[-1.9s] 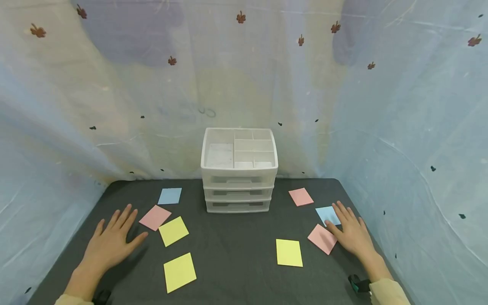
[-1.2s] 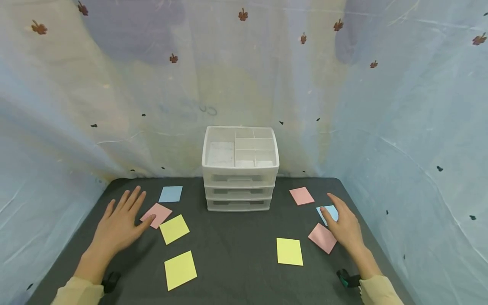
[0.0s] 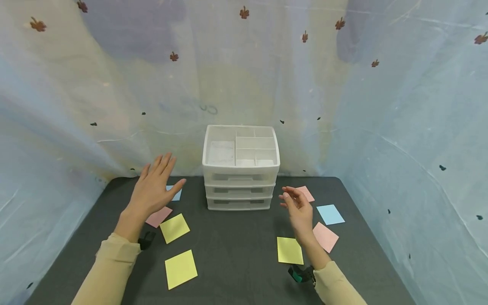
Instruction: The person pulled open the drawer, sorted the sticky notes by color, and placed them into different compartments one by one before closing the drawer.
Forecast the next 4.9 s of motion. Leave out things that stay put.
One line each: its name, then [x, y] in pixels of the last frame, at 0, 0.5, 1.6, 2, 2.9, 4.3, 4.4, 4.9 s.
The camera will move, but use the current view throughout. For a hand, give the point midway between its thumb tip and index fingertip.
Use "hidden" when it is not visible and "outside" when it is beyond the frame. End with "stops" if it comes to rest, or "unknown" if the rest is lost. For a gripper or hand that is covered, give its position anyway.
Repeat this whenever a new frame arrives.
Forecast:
clear plastic drawer: [240, 178] [240, 178] [240, 178] [240, 178] [240, 180] [241, 187] [241, 188] [242, 193]
right hand: [282, 192] [259, 190] [239, 182] [239, 181] [239, 183] [241, 196] [241, 198] [242, 205]

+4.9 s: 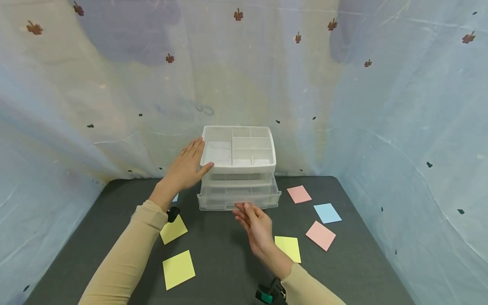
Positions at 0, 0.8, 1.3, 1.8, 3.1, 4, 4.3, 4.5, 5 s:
right hand: [239, 204] [239, 216] [240, 219] [244, 226] [285, 231] [281, 244] stops

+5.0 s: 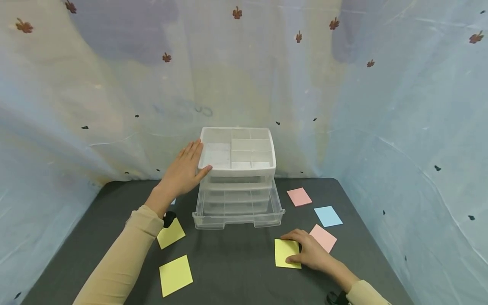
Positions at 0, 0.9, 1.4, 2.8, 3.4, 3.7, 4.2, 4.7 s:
yellow sticky note: [287, 253] [290, 256] [292, 257] [303, 213] [303, 193] [294, 187] [268, 187] [242, 193]
right hand: [280, 251] [284, 245] [285, 244] [303, 202] [306, 183] [297, 177] [268, 177] [241, 184]

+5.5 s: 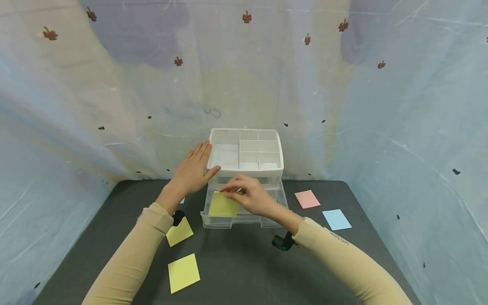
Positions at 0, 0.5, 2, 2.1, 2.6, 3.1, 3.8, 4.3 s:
right hand: [219, 195] [215, 197] [214, 203] [214, 203] [214, 204] [215, 196] [243, 157] [265, 147]

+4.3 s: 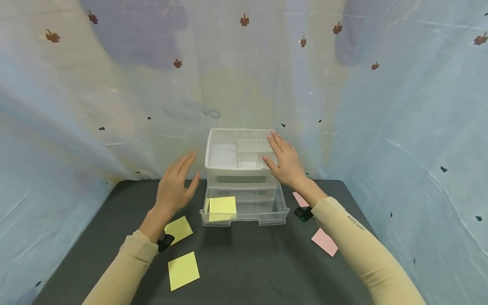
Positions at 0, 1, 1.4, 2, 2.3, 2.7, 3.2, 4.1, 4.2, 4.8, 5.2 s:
yellow sticky note: [184, 271] [184, 271] [184, 271] [184, 271] [184, 271] [185, 270] [185, 270] [190, 245] [188, 238] [184, 211] [186, 199]
left hand: [194, 165] [182, 228] [181, 252] [182, 269] [183, 269] [182, 267] [182, 258] [184, 233] [182, 227] [174, 201] [175, 190]

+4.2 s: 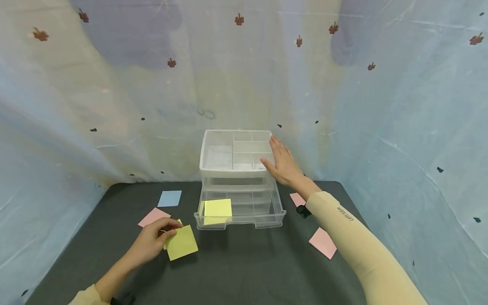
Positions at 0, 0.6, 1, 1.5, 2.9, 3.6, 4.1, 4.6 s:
yellow sticky note: [181, 242] [177, 215] [179, 202] [181, 188] [226, 179] [245, 196] [245, 203] [244, 208]
left hand: [175, 231] [168, 204] [168, 192] [169, 177] [217, 168] [241, 185] [244, 193] [243, 197]

